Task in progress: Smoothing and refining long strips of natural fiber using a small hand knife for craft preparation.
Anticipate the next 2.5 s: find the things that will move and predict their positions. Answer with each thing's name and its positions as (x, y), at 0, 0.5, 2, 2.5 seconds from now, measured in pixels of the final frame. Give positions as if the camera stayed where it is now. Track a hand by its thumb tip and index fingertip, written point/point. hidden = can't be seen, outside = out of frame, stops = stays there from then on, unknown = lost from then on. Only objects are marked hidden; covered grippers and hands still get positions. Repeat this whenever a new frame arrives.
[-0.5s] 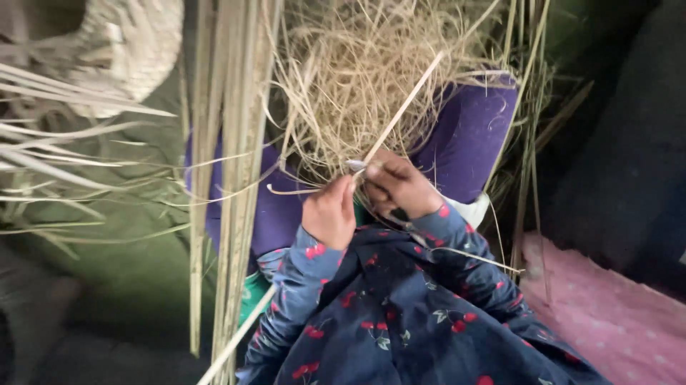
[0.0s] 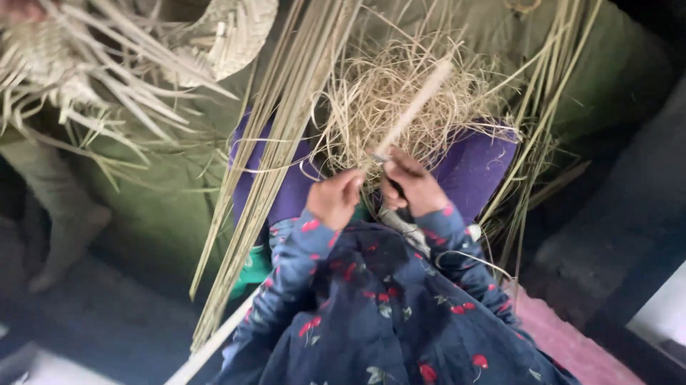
long pale fiber strip: (364, 168) (367, 189) (415, 168) (382, 193)
small black-handled knife: (390, 178) (390, 192) (468, 157) (474, 153)
left hand: (358, 178)/(362, 176) (370, 180)/(369, 194) (434, 156)/(436, 156) (390, 190)/(393, 196)
right hand: (391, 166)/(377, 151) (383, 179)/(371, 166) (482, 131)/(463, 121) (495, 119)/(481, 128)

